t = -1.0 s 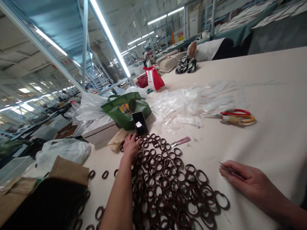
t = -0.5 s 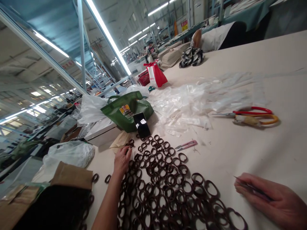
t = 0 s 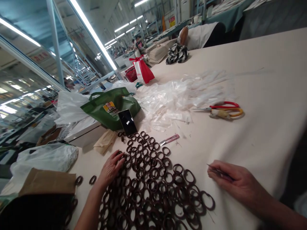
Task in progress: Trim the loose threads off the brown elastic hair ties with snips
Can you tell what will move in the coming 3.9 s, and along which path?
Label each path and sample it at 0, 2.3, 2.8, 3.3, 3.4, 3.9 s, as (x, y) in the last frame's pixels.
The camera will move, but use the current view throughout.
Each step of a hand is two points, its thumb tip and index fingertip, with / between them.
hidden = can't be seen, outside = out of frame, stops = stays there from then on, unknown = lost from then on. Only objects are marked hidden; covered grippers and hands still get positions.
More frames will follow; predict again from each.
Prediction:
pink-handled thread snips: (221, 173) (183, 197) (183, 202) (200, 205) (201, 204) (200, 208)
right hand: (209, 173)/(210, 173) (182, 209)/(173, 198) (181, 207)/(177, 206) (197, 207)/(189, 203) (199, 207)/(191, 203) (201, 213)/(192, 209)

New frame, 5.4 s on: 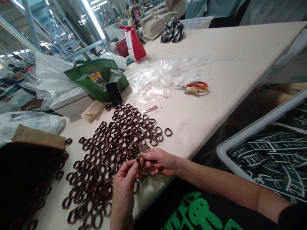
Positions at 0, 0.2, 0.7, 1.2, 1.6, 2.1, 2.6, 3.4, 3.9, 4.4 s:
pink-handled thread snips: (144, 148) (144, 149) (142, 156) (153, 159) (163, 165) (165, 168) (168, 169) (179, 125) stops
brown elastic hair tie: (140, 161) (142, 164) (140, 170) (143, 171) (157, 170) (164, 174) (165, 175) (155, 199) (142, 218) outside
left hand: (138, 163)/(137, 162) (142, 168)/(140, 166) (136, 169)/(136, 169) (137, 166)/(135, 164) (153, 165)/(150, 164) (161, 171)/(160, 171) (163, 172)/(162, 172) (150, 195)/(154, 203) (138, 222)/(144, 225) outside
right hand: (141, 155)/(143, 162) (141, 156)/(143, 163) (139, 165)/(141, 170) (155, 155)/(155, 170) (167, 169)/(171, 177) (168, 172)/(174, 179) (171, 172)/(180, 179) (160, 154)/(154, 145) (146, 218)/(141, 221) (132, 222)/(128, 227)

